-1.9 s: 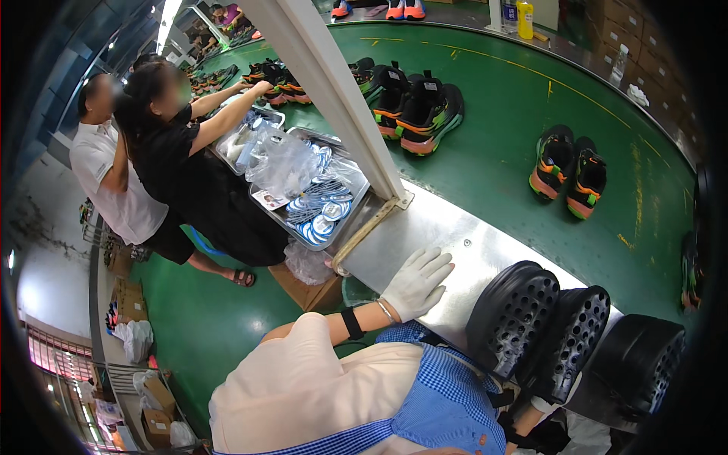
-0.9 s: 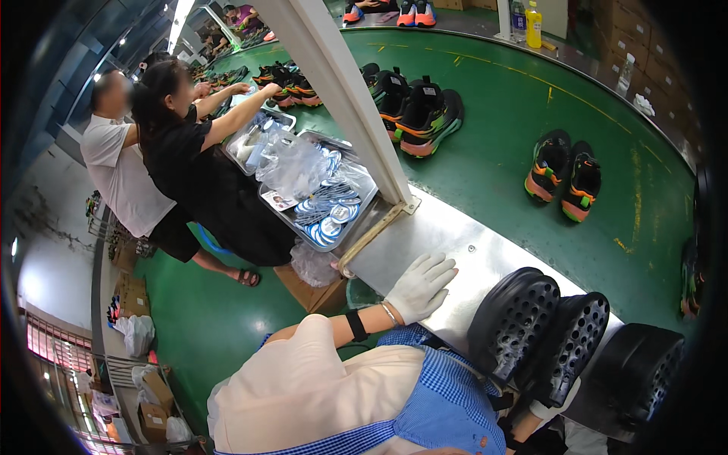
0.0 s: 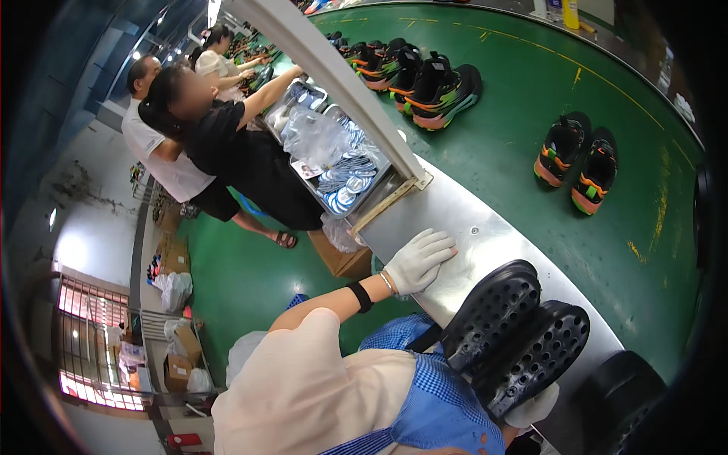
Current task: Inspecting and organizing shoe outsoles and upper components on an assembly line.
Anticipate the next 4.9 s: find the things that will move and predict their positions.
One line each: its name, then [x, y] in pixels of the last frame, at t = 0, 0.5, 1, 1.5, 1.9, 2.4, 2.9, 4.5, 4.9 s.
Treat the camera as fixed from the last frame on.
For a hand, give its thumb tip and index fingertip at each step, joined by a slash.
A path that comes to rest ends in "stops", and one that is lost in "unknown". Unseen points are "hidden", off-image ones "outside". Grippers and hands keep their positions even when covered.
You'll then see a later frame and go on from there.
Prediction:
left hand: [436, 262]/[454, 250] [444, 267]/[460, 254] [450, 268]/[463, 255] [451, 267]/[462, 256] [450, 269]/[459, 262] [447, 270]/[456, 262] [445, 270]/[454, 262] [450, 273]/[460, 268] [434, 250]/[437, 234]
right hand: [532, 377]/[541, 369] [548, 377]/[556, 370] [552, 386]/[561, 380] [563, 385]/[577, 379] [562, 388]/[579, 382] [558, 388]/[576, 381] [553, 390]/[568, 381] [558, 393]/[567, 382] [569, 384]/[581, 379]

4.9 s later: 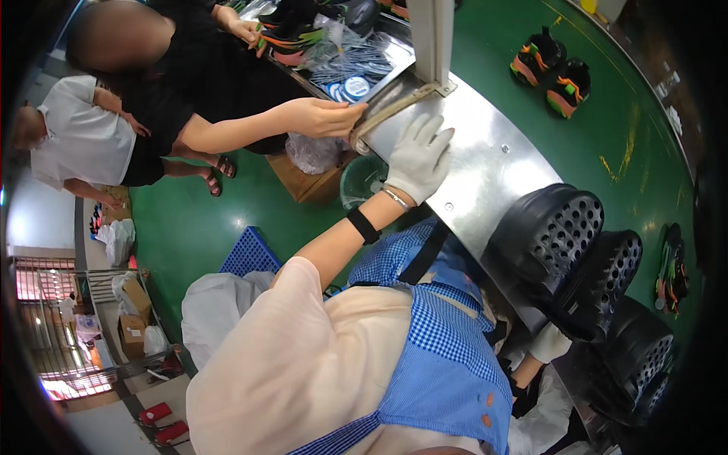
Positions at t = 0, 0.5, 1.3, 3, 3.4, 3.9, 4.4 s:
left hand: [445, 154]/[451, 137] [432, 150]/[434, 133] [433, 152]/[438, 140] [431, 158]/[437, 141] stops
right hand: [563, 315]/[573, 311] [570, 314]/[580, 311] [566, 322]/[575, 318] [554, 316]/[565, 311] stops

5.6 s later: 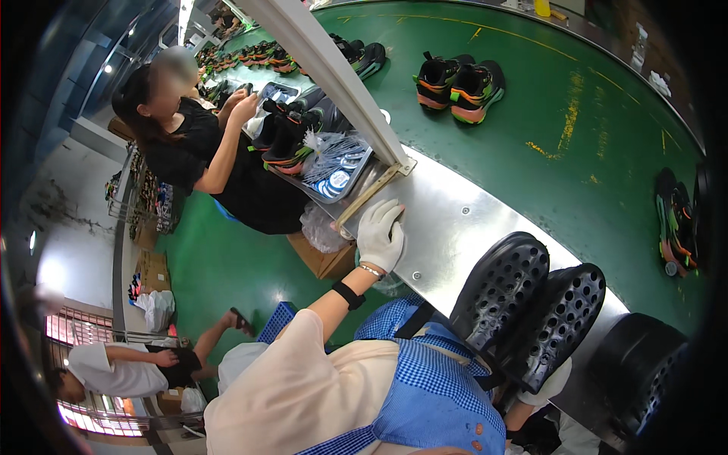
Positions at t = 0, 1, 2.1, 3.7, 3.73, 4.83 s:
left hand: [395, 225]/[400, 209] [398, 227]/[402, 211] [409, 232]/[412, 215] [433, 251]/[439, 231] stops
right hand: [550, 359]/[562, 345] [549, 353]/[562, 346] [566, 362]/[573, 347] [565, 357]/[566, 354] [565, 356]/[566, 353] [558, 357]/[564, 353]

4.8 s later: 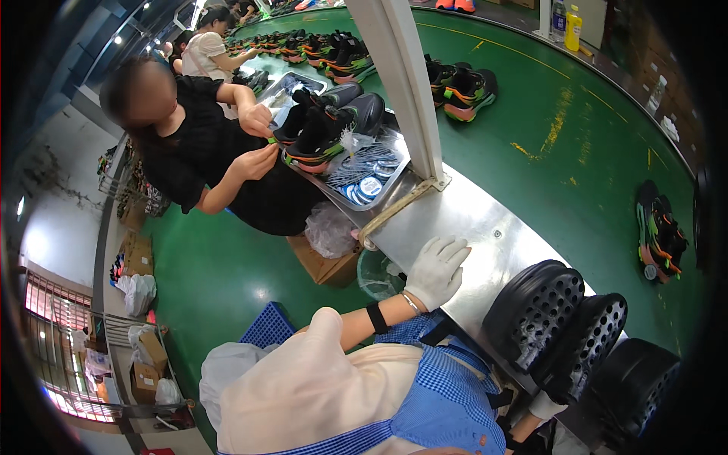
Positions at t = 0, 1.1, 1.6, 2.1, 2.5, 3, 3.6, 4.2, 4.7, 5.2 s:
left hand: [459, 268]/[468, 250] [458, 269]/[468, 250] [458, 269]/[467, 250] [459, 269]/[467, 250] [459, 268]/[467, 250] [458, 269]/[467, 250] [458, 270]/[466, 252] [442, 263]/[452, 246] [442, 264]/[452, 247] [453, 266]/[463, 250]
right hand: [558, 375]/[563, 372] [560, 373]/[568, 367] [559, 374]/[567, 367] [560, 372]/[565, 368] [562, 371]/[567, 367] [563, 368]/[568, 364] [561, 366]/[568, 363] [555, 361]/[556, 357] [555, 361]/[557, 357] [553, 367]/[562, 360]

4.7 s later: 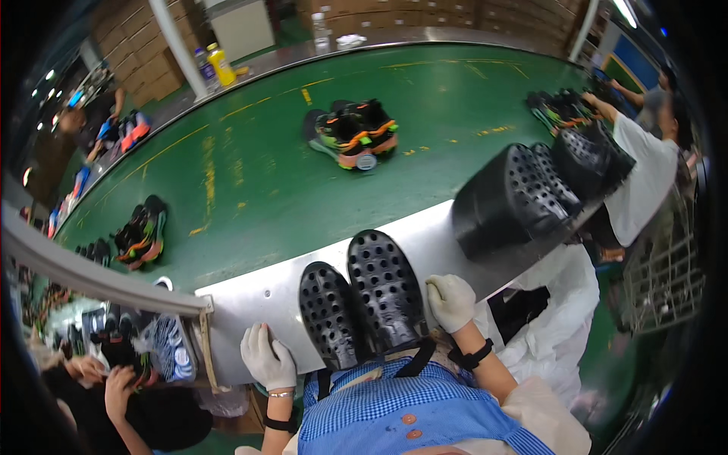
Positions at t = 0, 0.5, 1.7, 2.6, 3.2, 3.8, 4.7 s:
left hand: [273, 343]/[264, 327] [279, 337]/[269, 321] [300, 318]/[281, 291] [319, 340]/[308, 313] [324, 340]/[303, 319] [325, 342]/[308, 317] [333, 339]/[317, 314]

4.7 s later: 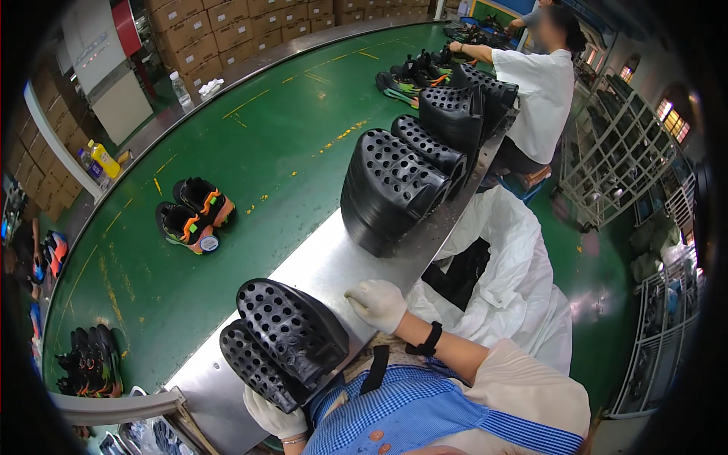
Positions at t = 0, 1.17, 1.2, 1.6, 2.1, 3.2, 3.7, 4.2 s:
left hand: [285, 393]/[259, 377] [292, 386]/[266, 370] [292, 385]/[266, 370] [294, 383]/[268, 368] [299, 378]/[269, 366] [305, 373]/[279, 358] [308, 369]/[283, 355] [310, 367]/[285, 353]
right hand: [352, 300]/[349, 298] [360, 292]/[357, 289] [360, 291]/[357, 288] [363, 287]/[361, 285] [366, 283]/[365, 281] [373, 276]/[370, 274] [376, 273]/[373, 271] [379, 270]/[376, 268]

